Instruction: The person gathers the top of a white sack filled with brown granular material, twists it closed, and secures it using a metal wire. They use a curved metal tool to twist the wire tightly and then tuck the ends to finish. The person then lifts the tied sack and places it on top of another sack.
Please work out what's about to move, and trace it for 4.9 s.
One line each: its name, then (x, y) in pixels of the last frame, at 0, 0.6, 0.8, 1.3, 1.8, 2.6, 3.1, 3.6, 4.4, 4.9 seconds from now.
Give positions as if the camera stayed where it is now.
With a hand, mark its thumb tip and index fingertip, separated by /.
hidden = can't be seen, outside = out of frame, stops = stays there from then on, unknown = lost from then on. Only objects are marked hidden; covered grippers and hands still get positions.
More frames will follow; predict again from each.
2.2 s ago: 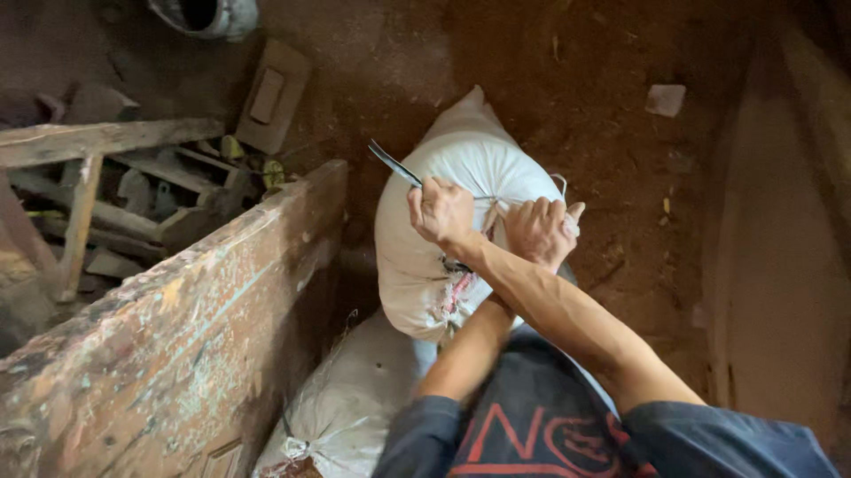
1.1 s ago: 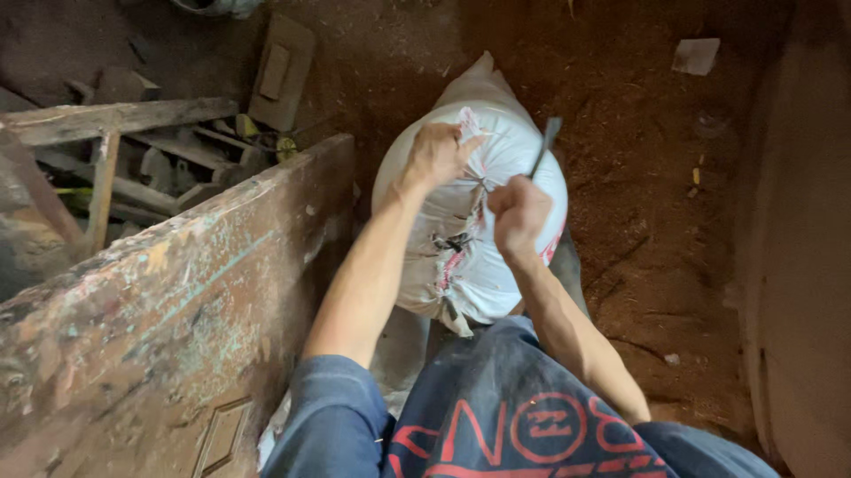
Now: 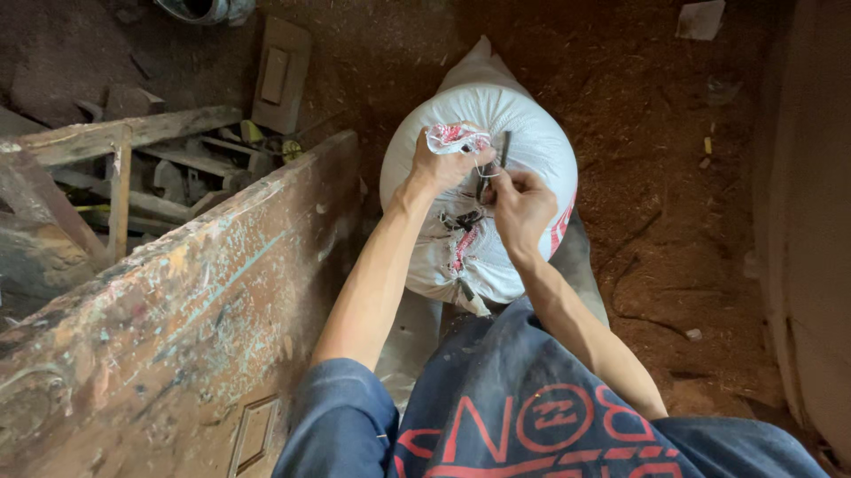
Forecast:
filled white sack with red print: (479, 193) (470, 190) (470, 190) (471, 189) (470, 189) (471, 183) (466, 172) (473, 190) (487, 191) (486, 192)
curved metal needle tool: (504, 153) (495, 152) (497, 151) (497, 155) (500, 157) (536, 138) (540, 86) (544, 32) (513, 159) (503, 152)
right hand: (499, 173)/(499, 177) (486, 170)/(490, 168) (482, 176)/(486, 170) (477, 174)/(490, 181) (485, 178)/(493, 185) (527, 148)/(509, 159) (497, 73)/(495, 85) (530, 53)/(527, 73) (505, 169)/(506, 175) (502, 162)/(504, 163)

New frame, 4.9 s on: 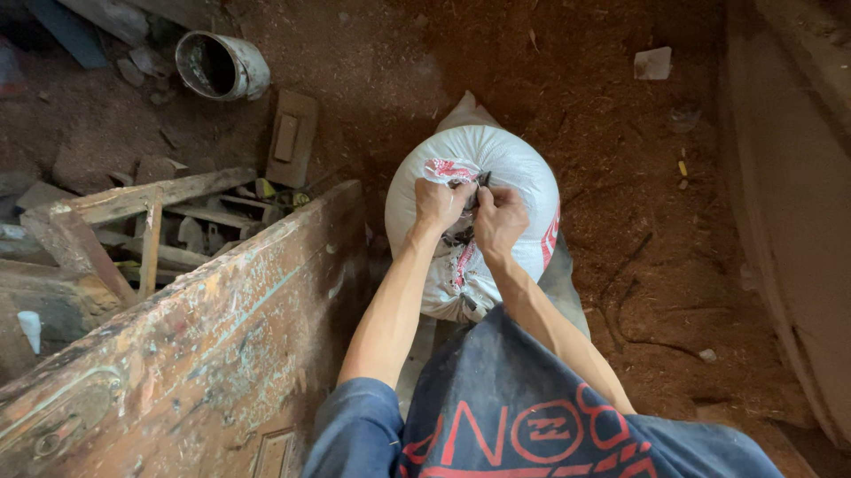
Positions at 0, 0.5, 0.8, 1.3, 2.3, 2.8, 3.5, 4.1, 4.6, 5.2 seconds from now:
filled white sack with red print: (472, 216) (470, 220) (473, 220) (473, 218) (466, 216) (468, 212) (462, 200) (459, 213) (468, 232) (472, 219)
left hand: (473, 183)/(466, 178) (470, 187)/(445, 153) (468, 187)/(452, 168) (473, 191)/(451, 160) (472, 183)/(449, 155) (474, 178)/(453, 160) (478, 182)/(452, 159) (479, 176)/(461, 171) (481, 176)/(473, 178) (469, 167)/(481, 179)
right hand: (484, 189)/(485, 190) (475, 196)/(474, 196) (472, 198)/(472, 203) (474, 198)/(472, 202) (475, 201)/(473, 198) (476, 194)/(483, 198) (491, 115)/(509, 116) (518, 152)/(505, 161) (507, 173)/(517, 170) (508, 136)/(516, 136)

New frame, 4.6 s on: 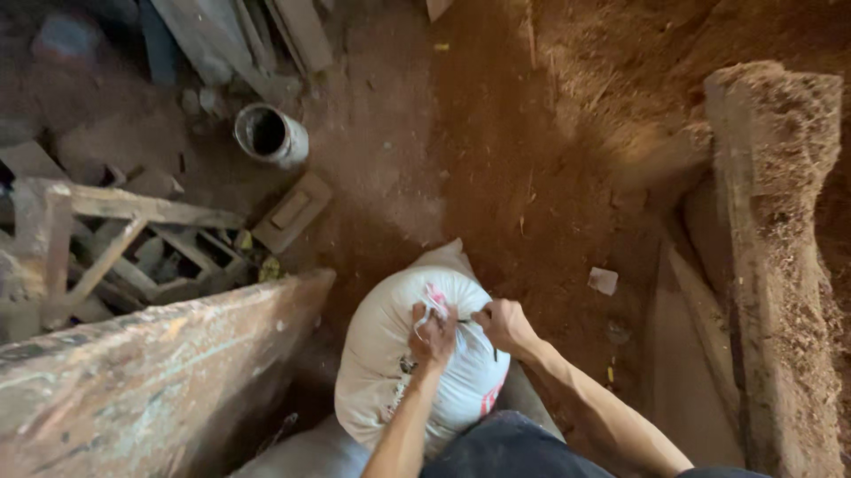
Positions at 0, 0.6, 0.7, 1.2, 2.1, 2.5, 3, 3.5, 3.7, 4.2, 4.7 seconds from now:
filled white sack with red print: (420, 352) (433, 344) (434, 350) (402, 380) (482, 321) (729, 255) outside (821, 129) (838, 218) (780, 310) outside
curved metal needle tool: hidden hidden hidden hidden hidden (717, 253) outside (766, 346) (733, 385) (706, 412) outside
left hand: (452, 308)/(444, 305) (445, 295)/(449, 309) (450, 302)/(452, 311) (403, 392)/(372, 398) unknown
right hand: (474, 314)/(483, 315) (485, 282)/(491, 285) (484, 281)/(490, 285) (438, 325)/(439, 304) (526, 295)/(517, 314) (701, 266)/(684, 286) (799, 274)/(805, 232) (705, 307)/(700, 309) (690, 335)/(687, 335) (689, 369)/(693, 368) (804, 442)/outside

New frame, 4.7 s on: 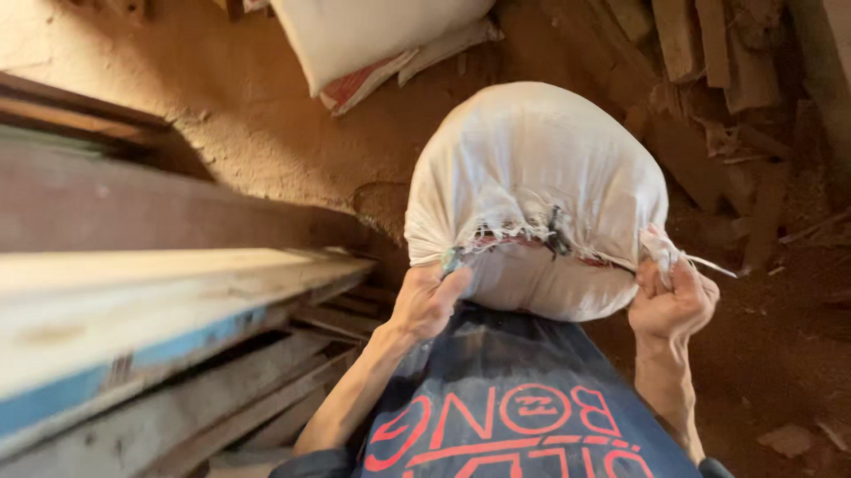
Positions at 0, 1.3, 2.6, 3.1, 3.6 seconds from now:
filled white sack with red print: (535, 202) (558, 237) (272, 304) hidden hidden
curved metal needle tool: (707, 264) (669, 191) hidden hidden hidden
left hand: (461, 275)/(468, 278) (505, 261)/(505, 275) (407, 341)/(393, 343) outside (485, 437)/(476, 415)
right hand: (657, 252)/(656, 229) (656, 195)/(648, 181) unknown

